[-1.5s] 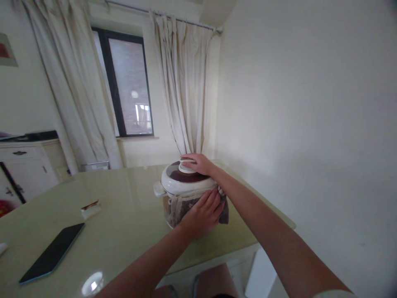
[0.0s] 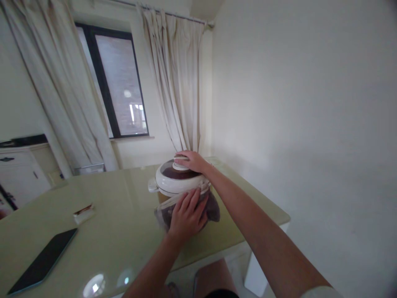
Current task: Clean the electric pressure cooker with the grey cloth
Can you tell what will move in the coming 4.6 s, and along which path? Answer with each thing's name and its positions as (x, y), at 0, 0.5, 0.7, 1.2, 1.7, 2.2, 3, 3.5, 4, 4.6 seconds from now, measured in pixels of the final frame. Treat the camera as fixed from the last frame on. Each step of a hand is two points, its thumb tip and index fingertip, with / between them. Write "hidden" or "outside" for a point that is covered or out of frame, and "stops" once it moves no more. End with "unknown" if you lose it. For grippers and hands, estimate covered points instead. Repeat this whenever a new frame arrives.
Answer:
grey patterned cloth: (187, 210) (190, 212) (186, 211) (167, 189) (186, 203) (176, 193) (191, 204) (201, 211) (194, 210) (197, 183)
brown and white electric pressure cooker: (183, 190) (183, 190) (182, 190) (187, 196) (184, 190) (189, 196) (183, 196) (183, 194) (183, 193) (181, 195)
left hand: (203, 211)/(205, 197) (203, 215)/(207, 203) (191, 215)/(194, 202) (172, 165)/(169, 166) (207, 210)/(213, 194) (175, 180)/(176, 168) unknown
right hand: (174, 161)/(174, 156) (174, 161)/(174, 156) (174, 158)/(173, 157) (180, 147)/(176, 154) (178, 151)/(176, 157) (179, 152)/(176, 157) (177, 152)/(175, 158) (177, 154)/(175, 158) (214, 178)/(206, 175) (178, 193)/(182, 173)

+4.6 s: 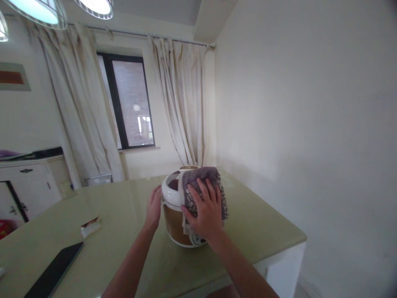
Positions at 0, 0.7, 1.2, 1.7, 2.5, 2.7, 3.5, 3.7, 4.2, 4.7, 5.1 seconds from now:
grey patterned cloth: (203, 195) (205, 182) (183, 194) (169, 201) (216, 209) (218, 199) (186, 186) (179, 188) (170, 184) (193, 184) (193, 204)
brown and white electric pressure cooker: (187, 209) (198, 217) (194, 217) (195, 210) (189, 208) (189, 207) (188, 209) (188, 210) (193, 200) (186, 209) (185, 202)
left hand: (160, 188)/(160, 185) (183, 224)/(170, 213) (164, 217)/(156, 204) unknown
right hand: (185, 206)/(189, 185) (202, 170)/(203, 174) (162, 200)/(163, 190) (147, 222)/(152, 214) (207, 222)/(216, 205) (216, 203)/(217, 190) (165, 196)/(166, 187) (161, 205)/(158, 196) (148, 201)/(148, 200) (188, 198)/(186, 184) (188, 227)/(180, 220)

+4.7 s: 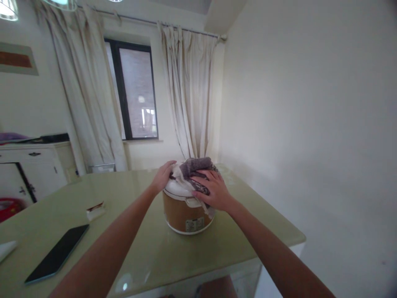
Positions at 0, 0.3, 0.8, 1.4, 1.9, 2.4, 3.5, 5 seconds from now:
grey patterned cloth: (197, 178) (195, 196) (202, 191) (192, 186) (207, 192) (213, 186) (173, 216) hidden
brown and white electric pressure cooker: (189, 201) (188, 194) (186, 199) (187, 201) (186, 199) (188, 197) (190, 194) (189, 193)
left hand: (173, 165)/(177, 163) (170, 165)/(176, 163) (169, 164)/(176, 163) (170, 165)/(176, 163) (170, 165)/(176, 163) (170, 165)/(176, 163) (169, 162)/(175, 162) (164, 159)/(175, 162)
right hand: (191, 191)/(189, 177) (190, 218)/(182, 211) (188, 199)/(187, 192) (189, 197)/(184, 177) (207, 167)/(213, 158) (210, 173)/(210, 166) (155, 223)/(143, 217) unknown

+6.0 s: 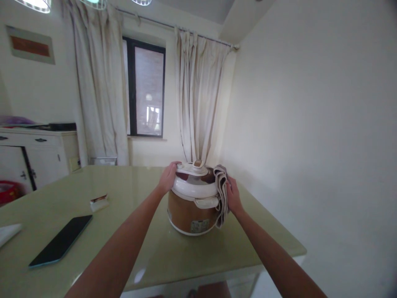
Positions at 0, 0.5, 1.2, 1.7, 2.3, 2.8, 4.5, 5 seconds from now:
grey patterned cloth: (221, 194) (215, 182) (198, 197) (211, 218) (185, 212) (218, 213) (205, 183) (187, 184)
left hand: (175, 163)/(181, 163) (173, 163)/(179, 163) (173, 165)/(177, 163) (172, 164)/(178, 163) (174, 163)/(178, 164) (172, 162)/(178, 164) (171, 162)/(177, 164) (168, 158)/(177, 164)
right hand: (225, 178)/(220, 174) (209, 176)/(209, 173) (183, 214)/(177, 208) (215, 215)/(217, 198) (176, 219)/(169, 205) (219, 206)/(225, 195) (197, 186)/(197, 174) (165, 194)/(166, 183)

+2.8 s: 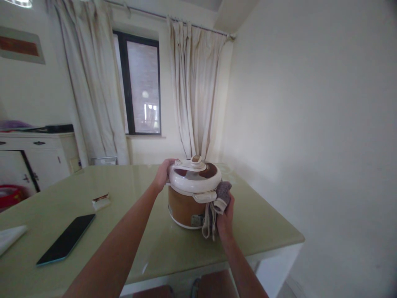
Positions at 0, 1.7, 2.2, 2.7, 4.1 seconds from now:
grey patterned cloth: (217, 207) (203, 179) (186, 181) hidden (208, 217)
right hand: (218, 200)/(224, 189) (195, 182)/(195, 170) (164, 191)/(165, 180) unknown

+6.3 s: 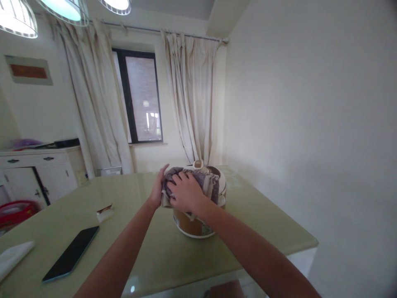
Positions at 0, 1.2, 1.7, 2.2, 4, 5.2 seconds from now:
grey patterned cloth: (191, 187) (201, 204) (173, 195) (172, 195) (164, 182) (206, 211)
left hand: (164, 168)/(172, 166) (211, 212)/(207, 189) (168, 186)/(166, 182) (170, 188)/(164, 179) (160, 168)/(163, 173) (220, 193)/(215, 180)
right hand: (169, 198)/(170, 187) (191, 165)/(190, 163) (191, 165)/(189, 163) (191, 165)/(190, 163) (190, 165)/(189, 164) (200, 152)/(193, 161)

